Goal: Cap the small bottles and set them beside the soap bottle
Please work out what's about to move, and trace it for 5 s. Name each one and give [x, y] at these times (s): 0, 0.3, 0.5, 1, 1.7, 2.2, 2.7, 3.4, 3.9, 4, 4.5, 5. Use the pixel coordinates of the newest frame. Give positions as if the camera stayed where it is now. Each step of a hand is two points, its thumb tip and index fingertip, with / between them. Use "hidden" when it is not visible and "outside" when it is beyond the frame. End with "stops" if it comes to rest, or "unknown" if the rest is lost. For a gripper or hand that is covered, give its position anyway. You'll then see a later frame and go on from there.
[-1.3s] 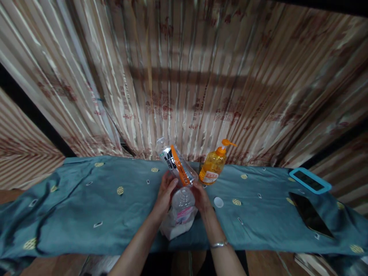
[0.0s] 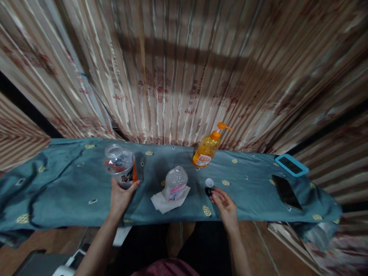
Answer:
black bottle cap: [209, 192] [207, 190] [207, 190] [199, 183] [181, 171] [180, 171] [181, 170] stops
right hand: [213, 194]/[214, 189] [206, 191]/[213, 186] [205, 191]/[209, 186] [196, 186]/[199, 181] [183, 174]/[183, 173] [183, 176]/[181, 172] [179, 177]/[177, 169] [175, 176]/[181, 169] [180, 175]/[180, 171] [183, 175]/[178, 171] [185, 175]/[177, 172] [179, 177]/[175, 165]

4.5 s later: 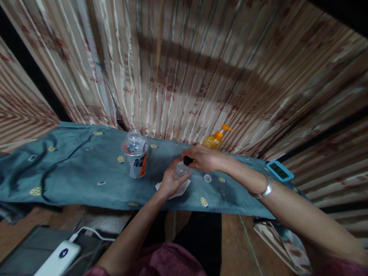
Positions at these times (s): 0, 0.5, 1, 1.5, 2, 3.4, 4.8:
small clear bottle with pink label: [182, 170] [182, 170] [182, 170] [181, 171] [179, 171] [177, 172] [166, 172]
black bottle cap: [187, 160] [188, 160] [187, 159] hidden hidden hidden [169, 156]
white paper tissue: [179, 190] [179, 190] [179, 190] [179, 190] [179, 190] [179, 190] [168, 191]
left hand: [190, 174]/[185, 161] [190, 174]/[184, 161] [190, 174]/[184, 160] [190, 174]/[184, 161] [189, 174]/[183, 161] [189, 174]/[183, 163] [180, 170]/[170, 156]
right hand: [191, 165]/[183, 163] [186, 166]/[182, 156] [184, 165]/[187, 161] [183, 166]/[182, 161] [181, 165]/[183, 161] [184, 161]/[183, 165] [177, 188]/[176, 186]

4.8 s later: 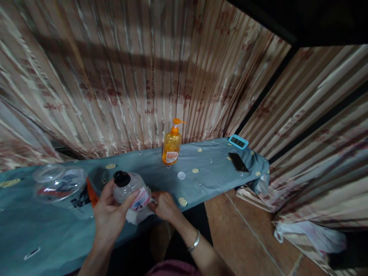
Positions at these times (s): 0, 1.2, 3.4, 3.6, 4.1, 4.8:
small clear bottle with pink label: [133, 192] [150, 191] [139, 198] [135, 193] [128, 174] [165, 166]
black bottle cap: [121, 179] [149, 178] [134, 182] [130, 178] [118, 160] [162, 150]
white paper tissue: [139, 214] [157, 174] [151, 191] [148, 201] [141, 206] [140, 202]
left hand: [138, 190]/[123, 177] [153, 199]/[140, 181] [146, 198]/[129, 189] [143, 194]/[124, 184] [139, 176]/[117, 167] [170, 164]/[159, 158]
right hand: [151, 204]/[150, 202] [159, 181]/[155, 173] [155, 185]/[141, 189] [151, 185]/[136, 191] [142, 198]/[142, 196] [176, 179]/[183, 169]

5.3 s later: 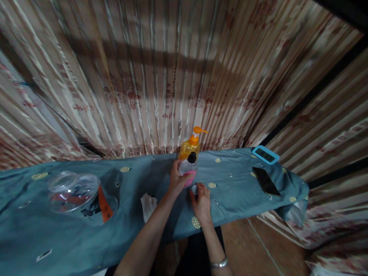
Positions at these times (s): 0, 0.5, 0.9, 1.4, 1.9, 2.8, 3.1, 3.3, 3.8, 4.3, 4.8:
large clear bottle with orange and black label: [85, 200] [85, 200] [85, 200] [85, 200] [87, 200] [107, 196] [108, 197] [109, 196] [101, 195] [69, 204] [72, 209]
small clear bottle with pink label: [188, 171] [188, 171] [180, 182] stops
white bottle cap: [195, 189] [195, 189] [195, 191] [188, 196] [186, 196] [75, 192] [67, 199] [76, 192] [67, 189] [49, 182] [56, 191]
white paper tissue: [148, 206] [148, 206] [148, 206] [148, 206] [148, 206] [148, 206] [148, 206] [148, 206] [148, 206] [148, 212] [84, 188]
left hand: [194, 172]/[184, 162] [193, 175]/[181, 162] [161, 211]/[152, 193] [102, 243]/[90, 227] [108, 196]/[43, 193] [116, 203]/[91, 188] [117, 203]/[92, 188] [118, 203]/[94, 187] [113, 200]/[86, 187] [86, 202]/[48, 192] [86, 212]/[58, 198]
right hand: [193, 191]/[195, 183] [193, 191]/[195, 184] [193, 192]/[196, 184] [184, 201]/[192, 188] [185, 196]/[190, 189] [98, 196]/[85, 183] [97, 195]/[87, 192] [94, 196]/[99, 185] [72, 191]/[98, 179] [148, 221]/[145, 206] [89, 182]/[84, 193]

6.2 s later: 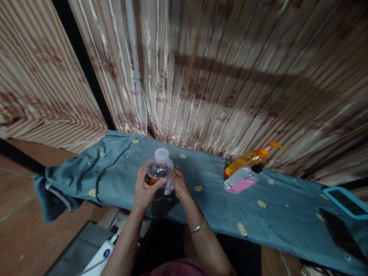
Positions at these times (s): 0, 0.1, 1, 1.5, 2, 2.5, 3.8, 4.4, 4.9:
large clear bottle with orange and black label: [159, 174] [159, 172] [161, 175] [140, 153] stops
white bottle cap: [162, 155] [159, 154] [162, 159] [136, 136] stops
white paper tissue: [169, 183] [171, 161] [170, 191] [202, 165] [173, 185] [211, 188] [238, 204] [170, 195] [208, 188]
left hand: [164, 178]/[152, 162] [164, 177]/[151, 160] [171, 181]/[150, 160] [152, 155]/[129, 141] [151, 157]/[128, 142] stops
right hand: [168, 165]/[165, 171] [171, 155]/[167, 159] [173, 169]/[165, 173] [199, 169]/[199, 163] [178, 196]/[173, 183] [211, 196]/[210, 184] [241, 214]/[237, 201] [179, 206]/[172, 193] [211, 199]/[208, 188]

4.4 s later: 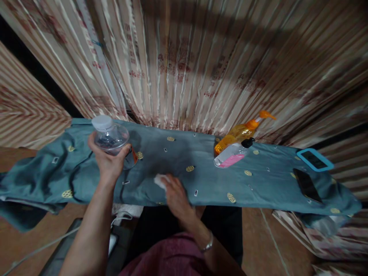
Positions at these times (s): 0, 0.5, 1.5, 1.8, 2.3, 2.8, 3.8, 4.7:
large clear bottle with orange and black label: [114, 143] [115, 144] [115, 144] [115, 144] [113, 144] [127, 143] stops
white bottle cap: [102, 123] [103, 124] [104, 124] [104, 124] [100, 124] [119, 122] [116, 125] [109, 124]
white paper tissue: [160, 181] [199, 167] [175, 144] [141, 161] [217, 173] [161, 162] [181, 170] [180, 164]
left hand: [131, 147]/[96, 132] [131, 148]/[96, 132] [130, 145]/[98, 131] [130, 145]/[97, 131] [129, 145]/[96, 131] [140, 146]/[113, 130] [144, 152]/[99, 134] [189, 170]/[190, 164]
right hand: [171, 189]/[162, 179] [202, 176]/[198, 168] [178, 153]/[176, 142] [147, 170]/[140, 159] [221, 181]/[216, 171] [167, 171]/[160, 161] [187, 176]/[188, 163] [179, 183]/[183, 168]

